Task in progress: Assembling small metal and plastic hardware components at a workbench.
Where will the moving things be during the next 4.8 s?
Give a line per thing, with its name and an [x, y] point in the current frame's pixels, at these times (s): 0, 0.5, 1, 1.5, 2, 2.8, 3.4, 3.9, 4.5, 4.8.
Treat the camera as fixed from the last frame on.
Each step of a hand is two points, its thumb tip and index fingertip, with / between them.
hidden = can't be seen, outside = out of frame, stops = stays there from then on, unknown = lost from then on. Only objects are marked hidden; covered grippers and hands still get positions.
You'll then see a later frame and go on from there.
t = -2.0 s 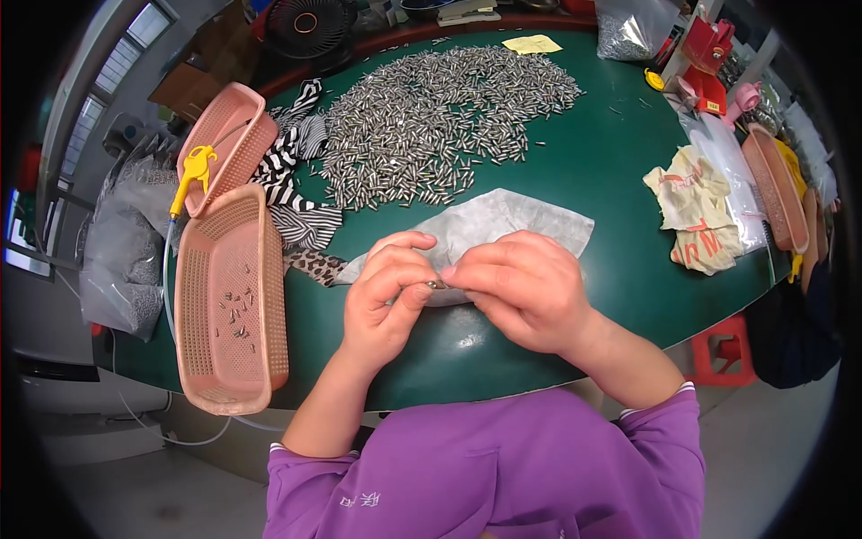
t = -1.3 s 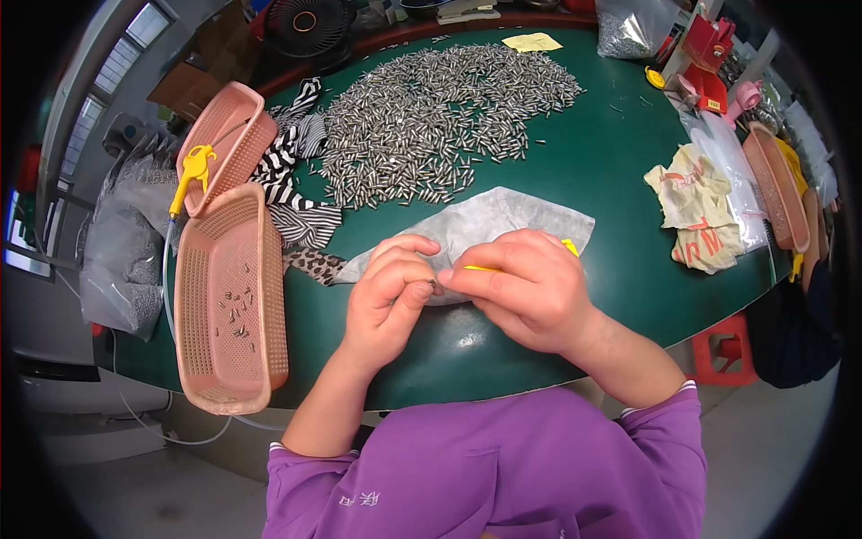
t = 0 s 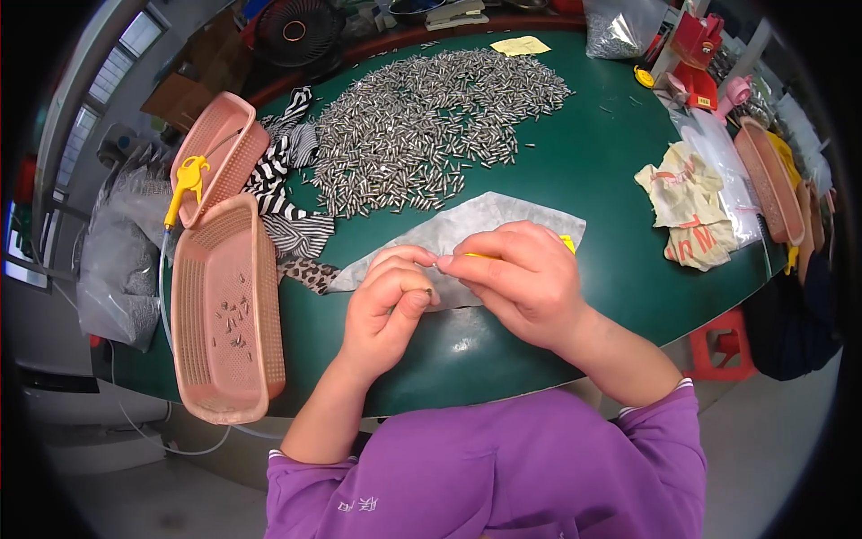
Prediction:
yellow utility knife: [506, 252] [499, 271] hidden hidden hidden hidden [501, 263] [501, 263] [501, 263] [502, 255]
right hand: [471, 279]/[452, 266] [462, 295]/[446, 283] [468, 281]/[454, 264] [458, 302]/[442, 284] [460, 300]/[440, 281] [466, 298]/[438, 283] [471, 283]/[444, 269] [463, 293]/[444, 278] [470, 287]/[442, 272] [465, 293]/[440, 278]

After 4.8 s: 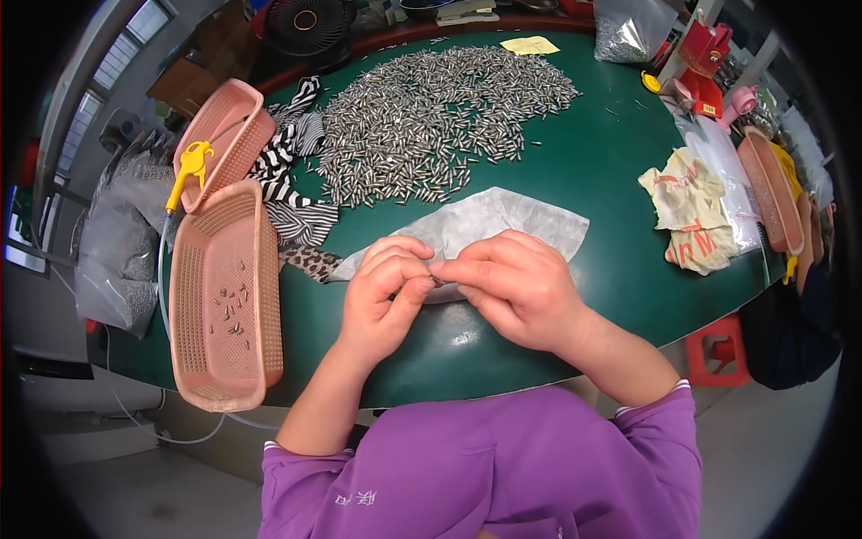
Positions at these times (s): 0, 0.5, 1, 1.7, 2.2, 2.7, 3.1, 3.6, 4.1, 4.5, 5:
yellow utility knife: [506, 250] [507, 238] [508, 229] [505, 228] [511, 207] [500, 259] [505, 256] [511, 252] [515, 248] [495, 224] [493, 269]
small silver metal tip: [434, 278] [433, 282] [420, 264] hidden hidden hidden hidden hidden hidden hidden hidden
small silver metal tip: hidden hidden hidden hidden hidden [449, 252] [439, 252] [427, 251] [431, 254] [433, 260] [436, 263]
left hand: [438, 281]/[429, 285] [436, 284]/[441, 290] [427, 273]/[415, 269] [373, 241]/[365, 228] [394, 186]/[388, 182] [444, 254]/[444, 249] [449, 272]/[450, 263] [428, 262]/[421, 254] [431, 262]/[422, 253] [435, 268]/[427, 257] [433, 270]/[428, 257]
right hand: [468, 286]/[445, 270] [478, 253]/[467, 230] [486, 230]/[481, 220] [487, 227]/[482, 216] [498, 203]/[494, 192] [467, 261]/[466, 246] [470, 270]/[466, 256] [492, 229]/[492, 194] [503, 255]/[508, 228] [487, 245]/[482, 214] [470, 278]/[455, 253]

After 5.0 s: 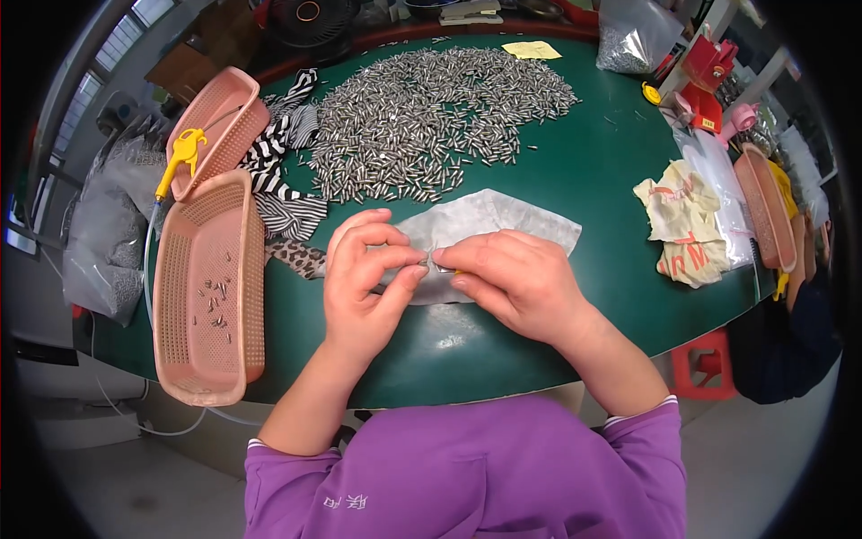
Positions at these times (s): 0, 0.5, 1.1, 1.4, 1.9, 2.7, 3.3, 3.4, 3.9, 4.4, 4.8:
right hand: [458, 279]/[444, 253] [458, 281]/[443, 262] [457, 279]/[440, 259] [462, 268]/[448, 245] [458, 275]/[443, 254] [468, 258]/[454, 237] [460, 273]/[443, 253] [462, 264]/[448, 242] [457, 281]/[438, 260] [462, 282]/[439, 265] [461, 272]/[440, 252]

